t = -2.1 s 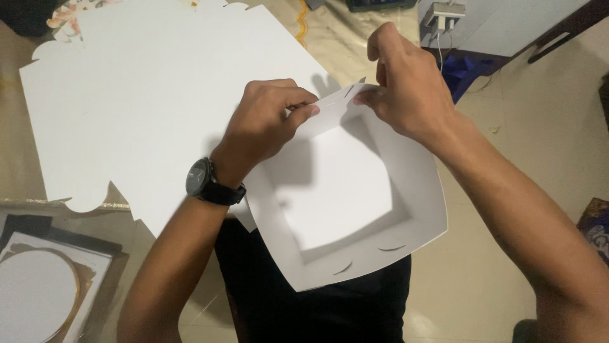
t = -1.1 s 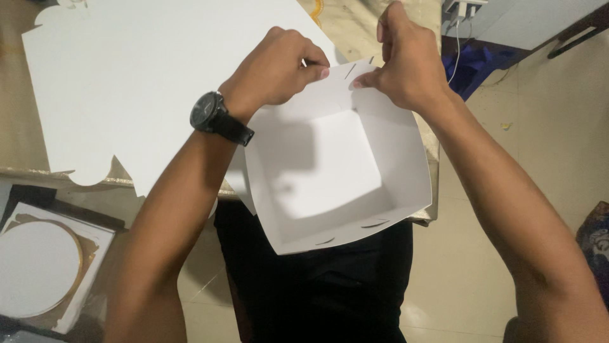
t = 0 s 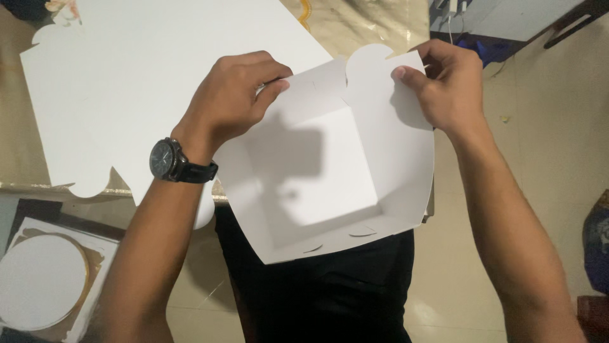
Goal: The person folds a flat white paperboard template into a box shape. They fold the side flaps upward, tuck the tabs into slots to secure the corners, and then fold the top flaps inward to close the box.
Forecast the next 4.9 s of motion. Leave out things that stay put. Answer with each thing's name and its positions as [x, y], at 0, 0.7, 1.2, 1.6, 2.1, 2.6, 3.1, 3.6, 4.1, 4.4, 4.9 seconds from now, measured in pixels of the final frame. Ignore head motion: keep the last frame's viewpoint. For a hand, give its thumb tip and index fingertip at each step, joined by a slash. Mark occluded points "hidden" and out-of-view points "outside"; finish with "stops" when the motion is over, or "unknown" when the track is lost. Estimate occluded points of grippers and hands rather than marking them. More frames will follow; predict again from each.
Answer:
white paperboard box: [325, 162] [330, 170] [336, 148] [342, 175] [352, 171] [357, 174] [357, 194] [342, 214] [339, 216] [338, 217] [265, 158]
left hand: [283, 81]/[284, 76] [283, 89]/[279, 86] [289, 69]/[284, 58] [326, 80]/[316, 77] [336, 89]/[342, 65] [335, 88]/[341, 76] [331, 95]/[331, 104] [307, 168]/[324, 162] [327, 255]/[323, 242] [334, 257]/[334, 242] [318, 180]/[304, 164]
right hand: [399, 68]/[405, 65] [408, 80]/[421, 52] [353, 114]/[359, 71] [389, 92]/[406, 68] [401, 91]/[429, 66] [406, 91]/[433, 62] [430, 108]/[414, 66] [422, 163]/[386, 127] [457, 215]/[415, 212] [438, 215]/[406, 212] [411, 312]/[406, 238]

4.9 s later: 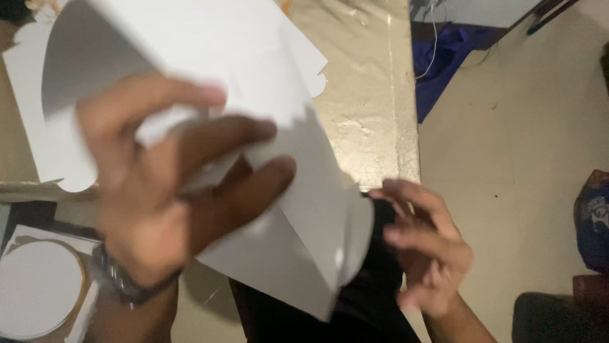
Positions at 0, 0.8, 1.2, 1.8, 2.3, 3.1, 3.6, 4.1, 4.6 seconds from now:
white paperboard box: [228, 143] [265, 96] [260, 111] [264, 129] [315, 126] [305, 99] [329, 96] [354, 107] [365, 121]
left hand: [287, 166]/[267, 147] [191, 72]/[228, 50] [236, 180]/[169, 111] [240, 194]/[253, 161] [264, 180]/[280, 128] [280, 69]/[289, 67] [285, 83]/[292, 55] [312, 132]/[329, 110] [313, 113]/[353, 148]
right hand: [390, 300]/[384, 224] [301, 173]/[314, 174] [339, 181]/[344, 182] [341, 200]/[360, 176] [309, 221]/[322, 191] [292, 209]/[324, 138] [300, 204]/[329, 155] [322, 220]/[359, 176] [329, 229]/[372, 180]

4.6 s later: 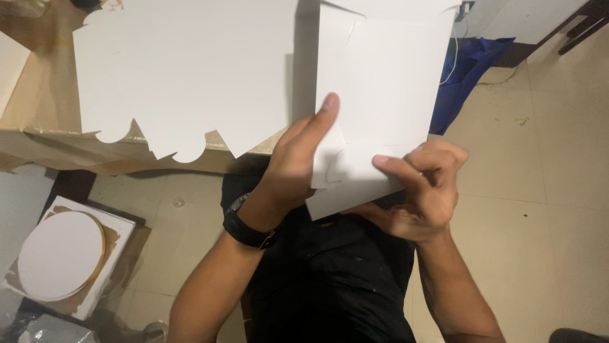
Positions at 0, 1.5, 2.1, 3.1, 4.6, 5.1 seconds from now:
white paperboard box: [373, 107] [319, 82] [272, 162] [277, 173] [297, 175] [266, 152]
left hand: [326, 90]/[362, 133] [341, 138]/[337, 167] [319, 181]/[334, 190] [326, 205]/[329, 224] [319, 203]/[318, 198] [310, 179]/[322, 168]
right hand: [336, 212]/[378, 162] [356, 179]/[386, 146] [394, 159]/[397, 154] [390, 205]/[365, 189] [378, 229]/[365, 221] [333, 214]/[327, 197]

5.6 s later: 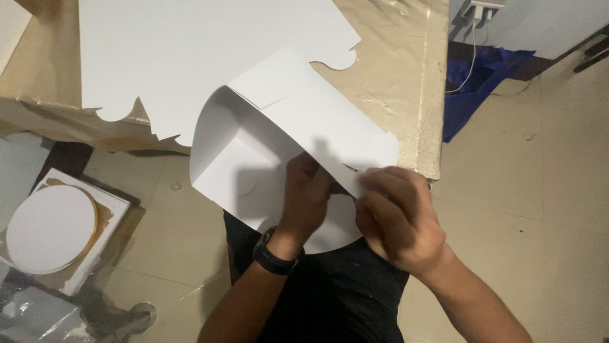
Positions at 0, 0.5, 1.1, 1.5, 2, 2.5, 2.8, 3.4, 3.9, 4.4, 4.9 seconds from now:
white paperboard box: [290, 152] [295, 164] [307, 178] [300, 168] [292, 187] [330, 200] [347, 180] [356, 119] [363, 129] [375, 157] [380, 157]
left hand: [336, 160]/[351, 161] [353, 166]/[359, 183] [363, 170]/[362, 183] [368, 165]/[364, 181] [369, 179]/[365, 191] [369, 194]/[369, 163] [326, 136]/[323, 64] [315, 10]/[330, 11] [320, 191]/[261, 133] [260, 140]/[276, 101] [292, 151]/[305, 102]
right hand: [358, 198]/[367, 193] [368, 197]/[380, 200] [384, 202]/[397, 206] [386, 189]/[397, 184] [386, 185]/[393, 184] [390, 148]/[384, 131] [386, 101]/[377, 87] [415, 67]/[415, 63] [505, 67]/[445, 57] [522, 139]/[473, 98] [498, 189]/[443, 155]

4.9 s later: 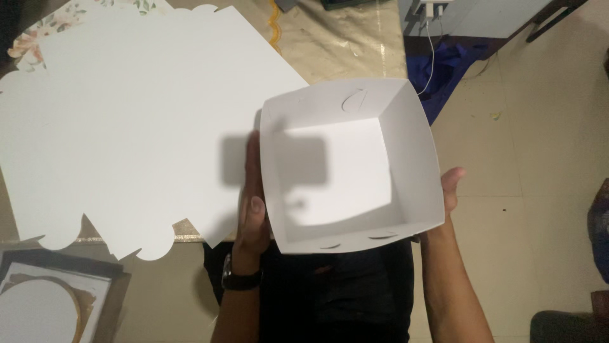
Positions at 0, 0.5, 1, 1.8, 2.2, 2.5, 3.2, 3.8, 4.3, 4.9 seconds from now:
white paperboard box: [347, 169] [343, 142] [337, 139] [338, 128] [332, 113] [338, 130] [383, 145] [365, 128] [339, 116] [335, 112]
left hand: [249, 205]/[252, 141] [221, 145]/[236, 96] [304, 88]/[320, 68] [274, 83]/[268, 74] [213, 53]/[226, 30] [260, 114]/[268, 83] [307, 183]/[299, 175] [322, 186]/[298, 184] [346, 181]/[334, 181] [362, 169]/[360, 167]
right hand: [470, 176]/[411, 145] [477, 125]/[421, 85] [355, 81]/[342, 64] [413, 7]/outside [480, 106]/[447, 76] [410, 115]/[391, 85] [422, 74]/[426, 56] [404, 214]/[411, 209] [388, 189]/[399, 185] [387, 174]/[405, 167]

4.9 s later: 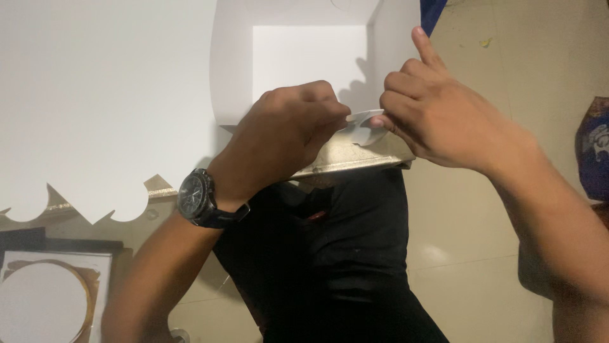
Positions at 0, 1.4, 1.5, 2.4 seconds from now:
white paperboard box: [314, 57] [314, 62] [314, 61] [302, 66]
left hand: [349, 122]/[347, 120] [345, 134]/[349, 136] [346, 135]/[346, 141] [273, 163]/[210, 84]
right hand: [377, 126]/[397, 116] [366, 134]/[372, 131] [366, 132]/[370, 132] [446, 91]/[430, 21]

